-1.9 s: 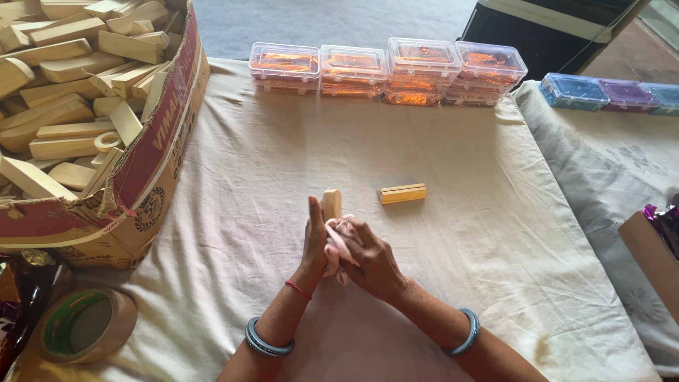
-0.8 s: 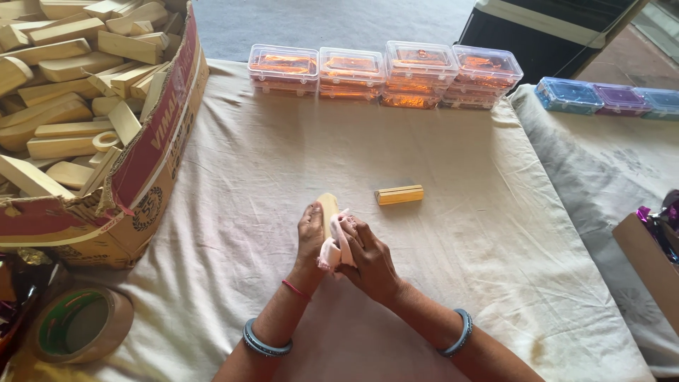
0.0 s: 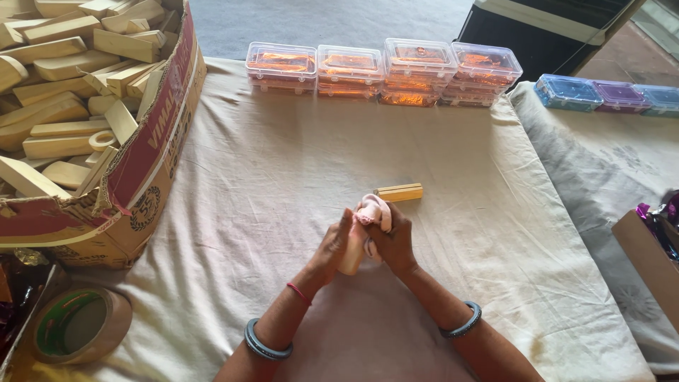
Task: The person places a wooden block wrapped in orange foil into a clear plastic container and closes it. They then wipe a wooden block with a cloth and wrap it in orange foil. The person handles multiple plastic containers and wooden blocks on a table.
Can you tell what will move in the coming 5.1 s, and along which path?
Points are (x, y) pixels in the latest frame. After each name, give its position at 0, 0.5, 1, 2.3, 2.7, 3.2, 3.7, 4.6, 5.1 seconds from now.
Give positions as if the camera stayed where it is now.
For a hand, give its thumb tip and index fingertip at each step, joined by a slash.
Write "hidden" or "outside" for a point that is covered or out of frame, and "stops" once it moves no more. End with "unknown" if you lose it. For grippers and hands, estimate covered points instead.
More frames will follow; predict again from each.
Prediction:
smooth rounded wooden block: (353, 246) (357, 235) (332, 219) (326, 211) (351, 222) (362, 235) (332, 210) (348, 233) (362, 235)
pale pink cloth: (372, 216) (391, 211) (342, 224) (336, 243) (359, 227) (383, 227) (340, 242) (367, 225) (383, 222)
left hand: (347, 211)/(367, 216) (370, 231)/(362, 211) (321, 204)/(349, 195) (314, 204)/(325, 193) (339, 208)/(352, 191) (362, 220)/(370, 209) (319, 203)/(327, 189) (352, 215)/(365, 215) (368, 250)/(365, 233)
right hand: (360, 220)/(368, 203) (386, 200)/(384, 200) (336, 249)/(345, 213) (337, 257)/(339, 218) (345, 238)/(365, 191) (391, 203)/(374, 203) (329, 249)/(336, 220) (358, 230)/(370, 196) (373, 208)/(368, 200)

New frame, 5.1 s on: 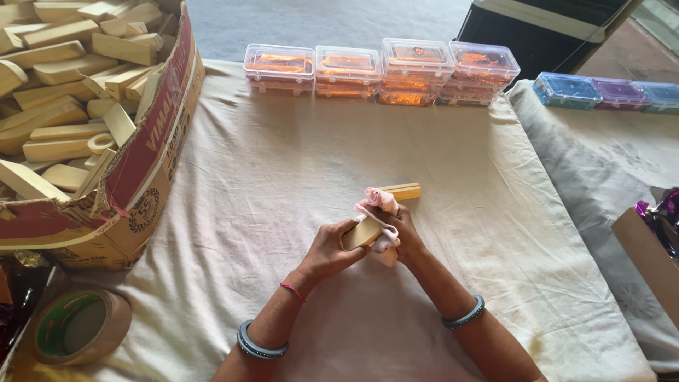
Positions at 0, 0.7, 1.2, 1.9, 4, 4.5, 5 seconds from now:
smooth rounded wooden block: (362, 233) (330, 210) (324, 220) (382, 161) (383, 170) stops
pale pink cloth: (382, 221) (345, 247) (323, 275) (456, 228) (468, 215) (463, 209) (463, 207)
left hand: (367, 249)/(364, 232) (326, 206)/(330, 217) (323, 203)/(320, 207) (378, 174)/(377, 152) unknown
right hand: (372, 207)/(367, 199) (339, 239)/(340, 231) (325, 282)/(331, 259) (450, 230)/(461, 215) (451, 224)/(470, 203) (451, 220)/(467, 201) (443, 208)/(441, 187)

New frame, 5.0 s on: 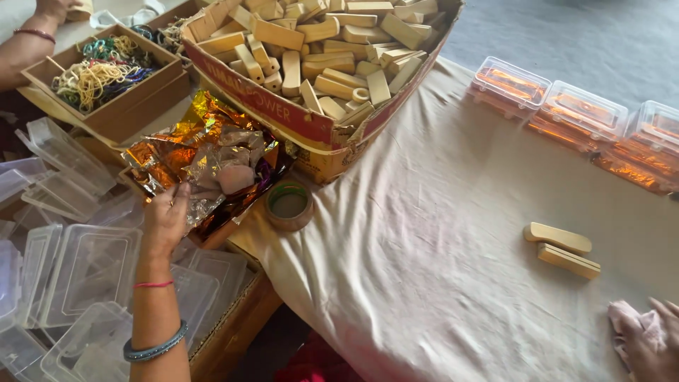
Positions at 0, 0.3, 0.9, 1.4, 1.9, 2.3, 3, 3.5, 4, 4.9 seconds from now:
smooth rounded wooden block: (558, 238) (558, 238) (558, 238) (558, 238) (558, 238) (558, 238) (558, 238) (560, 236) (516, 291) (517, 263)
pale pink cloth: (640, 332) (652, 343) stops
orange and silver foil sheet: (205, 189) (207, 182) (329, 160) (495, 265) (474, 275) (487, 279) (483, 278) (477, 288) stops
left hand: (185, 186)/(187, 192) (177, 177)/(183, 189) (345, 203)/(351, 192) (488, 271)/(507, 265) (428, 261)/(428, 233) (498, 269)/(510, 248) (491, 287)/(493, 251) (493, 289)/(494, 249) (489, 291)/(488, 256) (492, 288)/(488, 244)
right hand: (607, 316)/(619, 293) (426, 259)/(427, 235) (425, 274)/(423, 255) (540, 283)/(508, 264) (506, 280)/(511, 252) (496, 277)/(504, 252) (548, 273)/(553, 263) (544, 238)/(548, 223) (516, 308)/(512, 287) (513, 272)/(519, 257)

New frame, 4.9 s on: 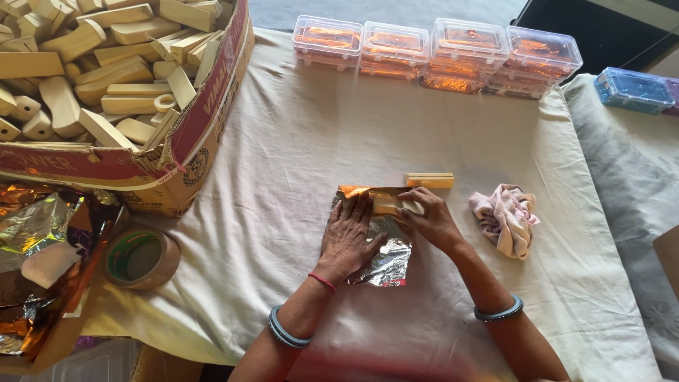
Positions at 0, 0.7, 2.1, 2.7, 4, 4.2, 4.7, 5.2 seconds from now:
smooth rounded wooden block: (395, 205) (377, 195) (379, 203) hidden hidden hidden hidden hidden
orange and silver foil sheet: (377, 237) (372, 220) (374, 219) (369, 234) (371, 217) (372, 220) (379, 226) (378, 211)
left hand: (387, 235)/(369, 197) (384, 241)/(358, 186) (385, 242)/(362, 191) (355, 208)/(360, 174) (345, 212)/(340, 210) (340, 193)/(331, 193) (358, 213)/(361, 193) (359, 203)/(358, 181)
right hand: (398, 212)/(398, 196) (376, 204)/(378, 187) (384, 186)/(388, 179) (380, 213)/(379, 206) (395, 218)/(397, 201) (393, 219)/(397, 202) (393, 220)/(401, 197) (394, 207)/(401, 186)

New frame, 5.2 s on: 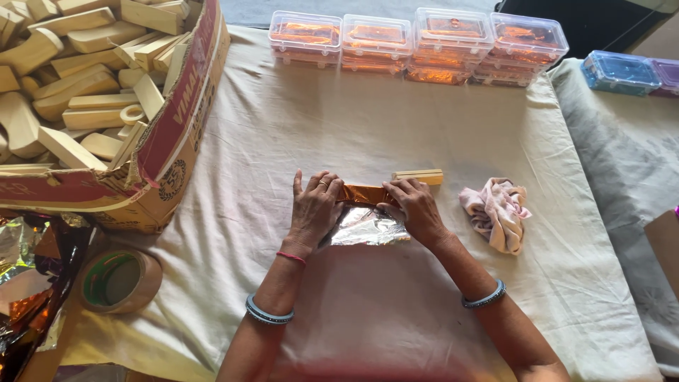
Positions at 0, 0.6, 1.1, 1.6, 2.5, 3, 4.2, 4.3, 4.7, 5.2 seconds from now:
orange and silver foil sheet: (363, 212) (361, 213) (360, 221) (358, 223) (356, 225) (357, 220) (354, 225) (354, 224) (352, 221) (353, 228)
left hand: (343, 204)/(341, 183) (359, 230)/(355, 201) (363, 262)/(366, 257) (369, 267)/(369, 256) (372, 264)/(376, 250) (376, 272)/(376, 250) (375, 274)/(375, 251) (375, 275)/(372, 255) (367, 259)/(362, 250) (323, 218)/(323, 213)
right hand: (379, 207)/(385, 186) (382, 211)/(385, 196) (377, 215)/(385, 192) (379, 213)/(383, 192) (371, 220)/(376, 194) (372, 220)/(381, 198) (370, 227)/(370, 210) (369, 228)/(369, 206) (367, 228)/(370, 200) (368, 234)/(376, 220)

